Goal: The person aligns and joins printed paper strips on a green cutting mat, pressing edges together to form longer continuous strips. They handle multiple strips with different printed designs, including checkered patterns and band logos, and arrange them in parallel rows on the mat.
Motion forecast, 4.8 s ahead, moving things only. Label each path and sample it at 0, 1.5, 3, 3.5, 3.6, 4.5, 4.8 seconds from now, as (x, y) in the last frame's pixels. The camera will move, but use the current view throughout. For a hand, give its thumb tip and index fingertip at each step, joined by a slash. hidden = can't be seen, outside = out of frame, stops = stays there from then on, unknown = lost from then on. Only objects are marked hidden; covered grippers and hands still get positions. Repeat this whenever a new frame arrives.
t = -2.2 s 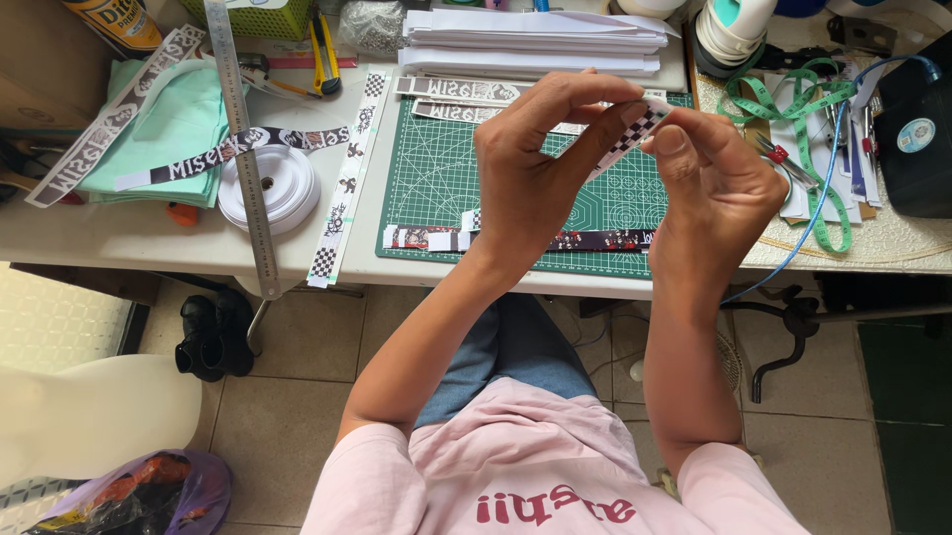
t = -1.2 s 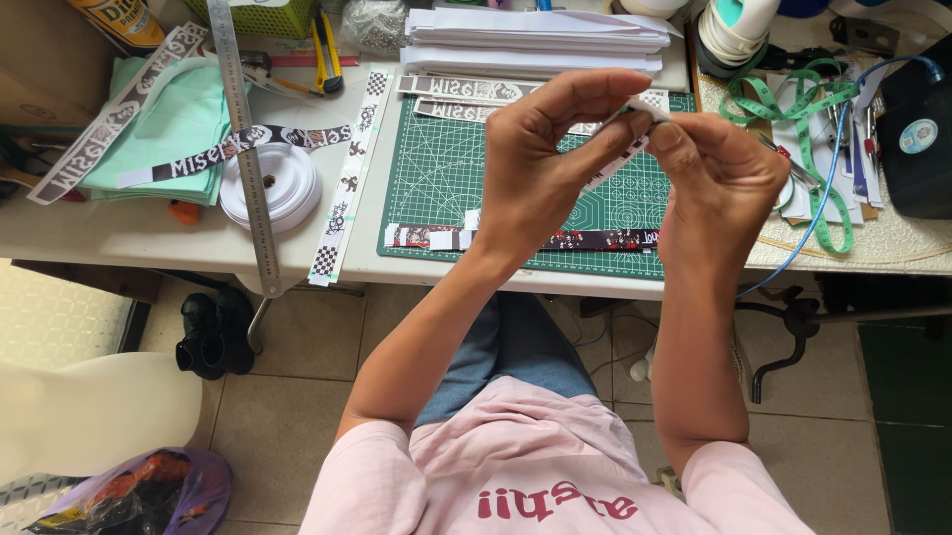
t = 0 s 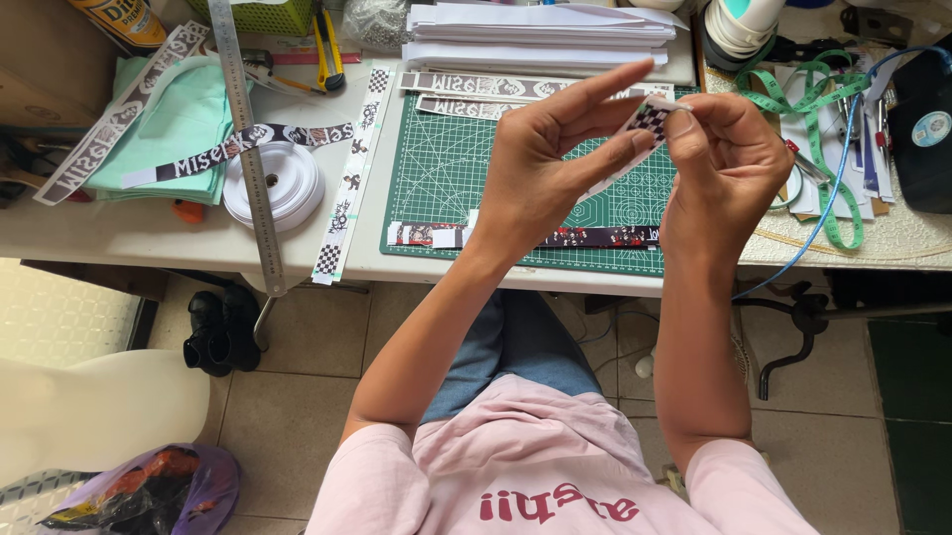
white checkered band-logo strip: (628, 155) (661, 219) (525, 235) (532, 240) (528, 240) (523, 229) (528, 228)
left hand: (641, 144)/(640, 65) (590, 254)/(594, 264) (578, 288)/(541, 232) (575, 280)/(531, 232) (561, 270)/(527, 227) (407, 243)/(398, 227) (415, 241)/(405, 227)

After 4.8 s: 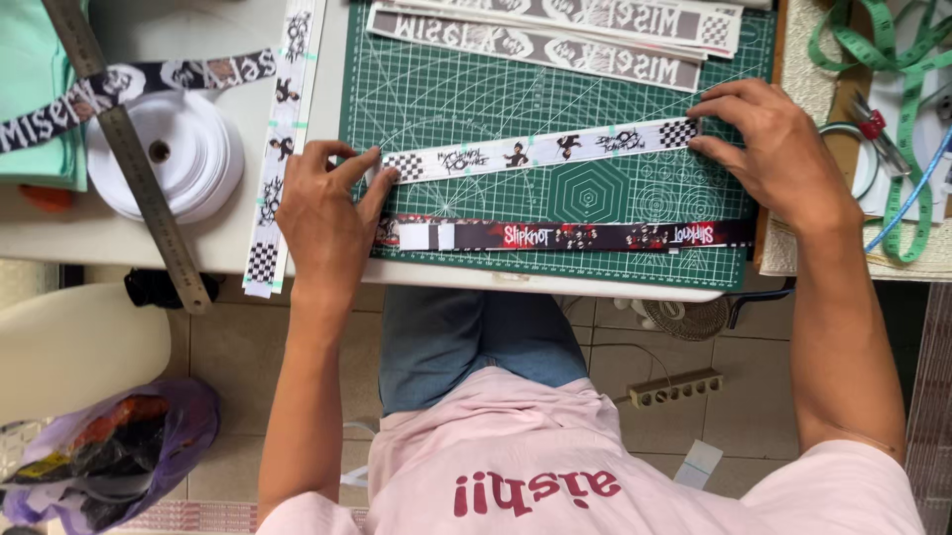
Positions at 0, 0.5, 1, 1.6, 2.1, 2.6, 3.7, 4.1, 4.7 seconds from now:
white checkered band-logo strip: (541, 150) (547, 143) (576, 145) (607, 128) outside outside (353, 152) (285, 147) (291, 97)
left hand: (389, 171)/(373, 151) (485, 151)/(472, 105) (647, 134)/(646, 126) (619, 133)/(597, 126) (593, 67)/(579, 90) outside (247, 345)/(266, 336) (270, 300)/(279, 288) (258, 317)/(264, 289)
right hand: (694, 146)/(696, 111) (708, 141)/(710, 116) (736, 132)/(732, 110) (825, 80)/(826, 71) outside outside outside outside (678, 158)/(676, 134)

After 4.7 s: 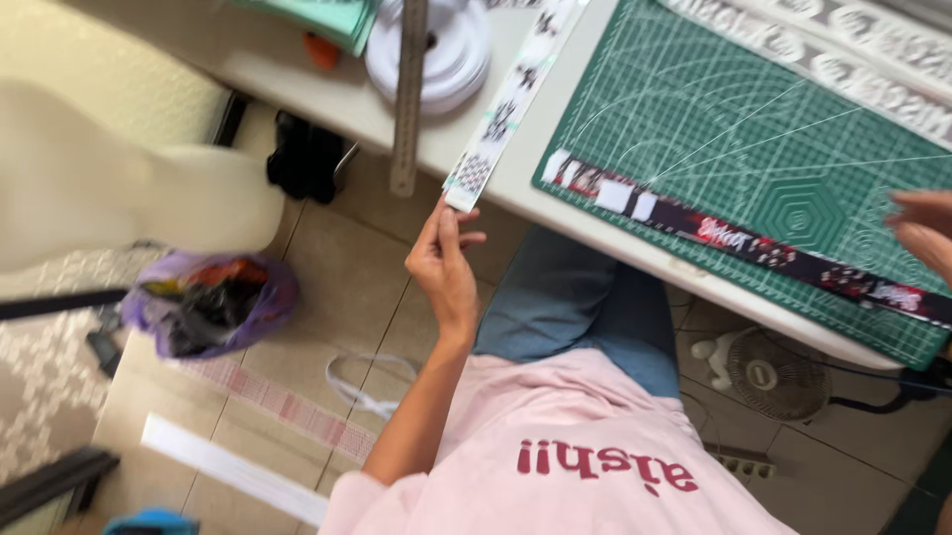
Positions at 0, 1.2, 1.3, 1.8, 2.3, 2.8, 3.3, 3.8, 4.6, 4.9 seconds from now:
black Slipknot strip: (806, 266) (802, 260) (806, 266) (794, 273) (796, 259) (827, 196) (777, 172) (775, 173) (770, 165) (770, 165)
stack of gray Misery paper strips: (840, 22) (840, 22) (840, 22) (840, 22) (840, 22) (840, 22) (840, 22) (840, 22) (840, 22) (876, 7)
left hand: (445, 211)/(452, 190) (697, 227)/(718, 175) (706, 235)/(728, 181) (690, 226)/(707, 192) (699, 210)/(715, 174) (729, 132)/(751, 93) (728, 191)/(728, 104) (723, 183)/(704, 110) outside outside
right hand: (896, 234)/(899, 211) (905, 325)/(933, 294) (886, 321)/(921, 279) (866, 324)/(886, 289) (859, 317)/(888, 287) (923, 270)/outside (933, 282)/(939, 256) (908, 275)/(924, 248) (938, 118)/outside (944, 89)/outside

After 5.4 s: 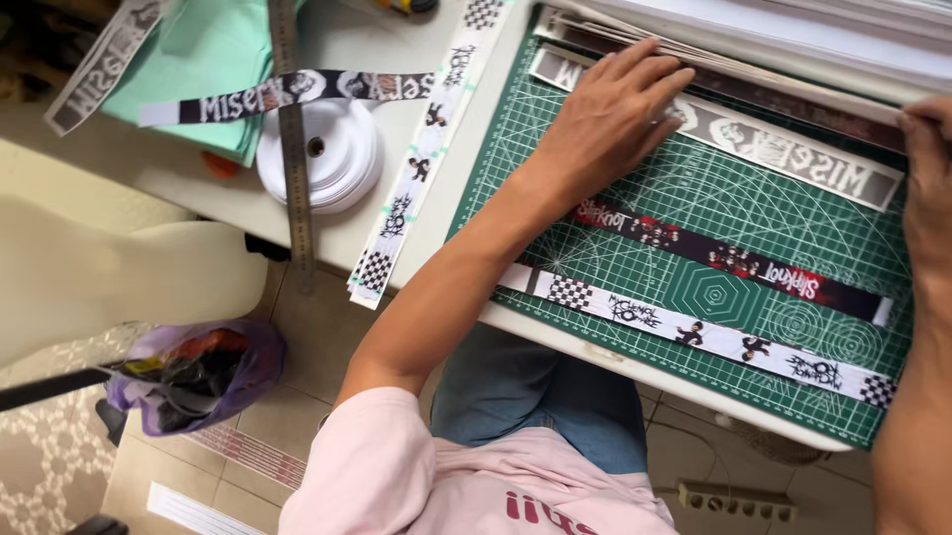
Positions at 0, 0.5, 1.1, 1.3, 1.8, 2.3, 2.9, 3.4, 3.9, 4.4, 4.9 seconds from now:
gray Slipknot paper strip: hidden hidden (772, 155) (741, 126) (716, 151) (711, 163) (705, 193) (703, 246) stops
stack of gray Misery paper strips: (729, 77) (739, 81) (748, 108) (751, 117) stops
left hand: (682, 117)/(691, 63) (671, 109)/(657, 87) (694, 127)/(722, 115) (712, 124)/(740, 110) (690, 171)/(734, 105) (682, 143)/(665, 138) (684, 141)/(631, 152) unknown
right hand: (908, 138)/(903, 125) (921, 165)/(916, 159) (899, 187)/(869, 178) (896, 202)/(855, 184) (869, 200)/(860, 186) (882, 204)/(881, 197) (866, 212)/(867, 209) outside outside (883, 350)/(908, 324) (870, 351)/(895, 329)

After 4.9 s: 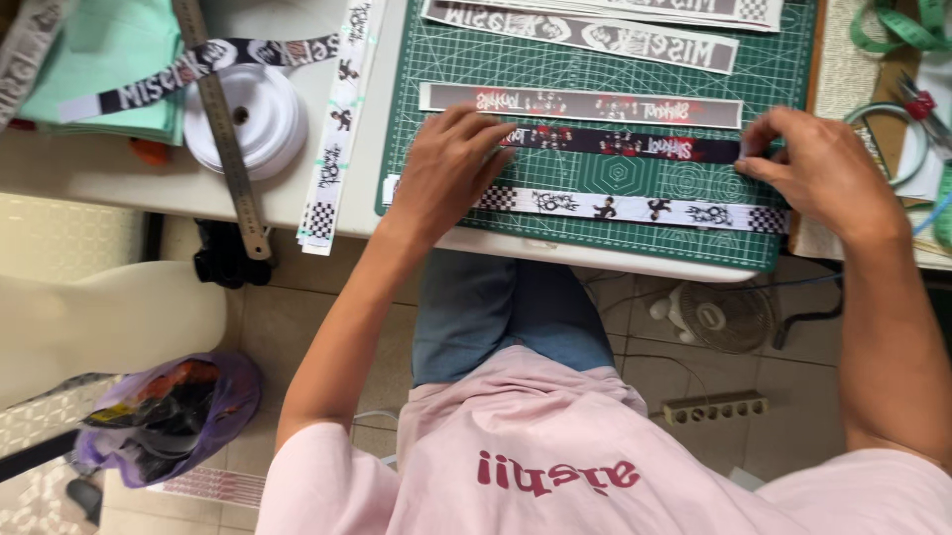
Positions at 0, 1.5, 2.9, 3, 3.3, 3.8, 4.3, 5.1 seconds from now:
black Slipknot strip: (586, 141) (592, 173) (553, 178) (552, 178) (551, 178) (555, 177) (554, 179) (542, 189)
left hand: (511, 157)/(511, 131) (415, 159)/(412, 152) (425, 142)/(422, 136) (425, 143)/(422, 136) (421, 148)/(419, 140) (415, 149)/(411, 141) stops
right hand: (739, 170)/(753, 146) (750, 177)/(755, 174) (690, 167)/(697, 162) (691, 167)/(696, 162) (693, 169)/(699, 153) (690, 162)/(692, 153) (688, 165)/(690, 158) (677, 177)/(690, 156)

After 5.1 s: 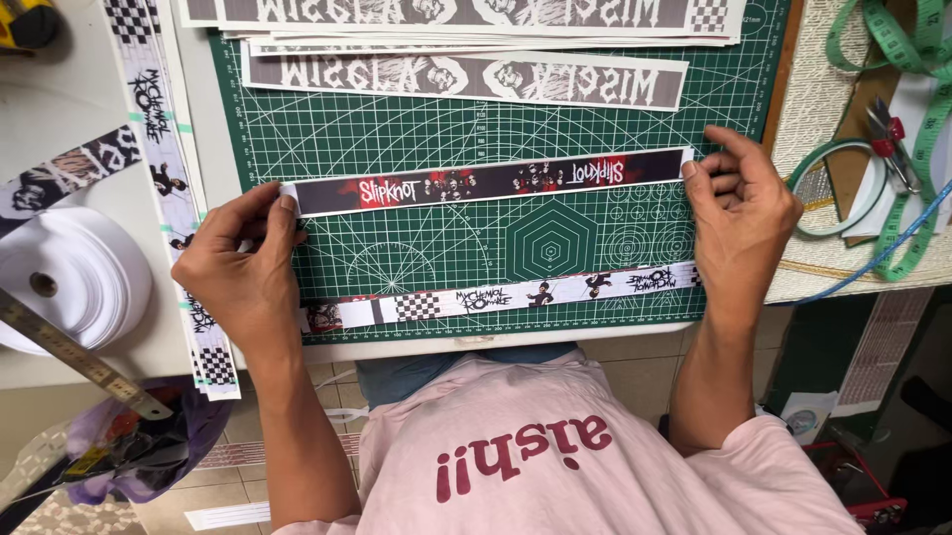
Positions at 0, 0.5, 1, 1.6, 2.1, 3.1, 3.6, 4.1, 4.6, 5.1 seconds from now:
black Slipknot strip: (494, 181) (498, 180) (497, 181) (499, 184) (496, 186) (494, 193) (492, 196) (493, 197) (509, 198) (510, 192)
left hand: (284, 193)/(273, 180) (291, 191)/(278, 177) (291, 195)/(279, 182) (285, 207)/(272, 190) (284, 207)/(274, 191) (286, 202)/(272, 190) (287, 204)/(271, 192) (287, 204)/(274, 194) (294, 210)/(282, 199) (286, 217)/(273, 200)
right hand: (687, 163)/(708, 131) (692, 168)/(699, 148) (692, 169)/(698, 147) (708, 173)/(695, 166) (701, 173)/(704, 152) (667, 188)/(692, 159) (669, 186)/(694, 161) (668, 188)/(695, 160) (690, 195)/(712, 168) (718, 198)/(709, 204)

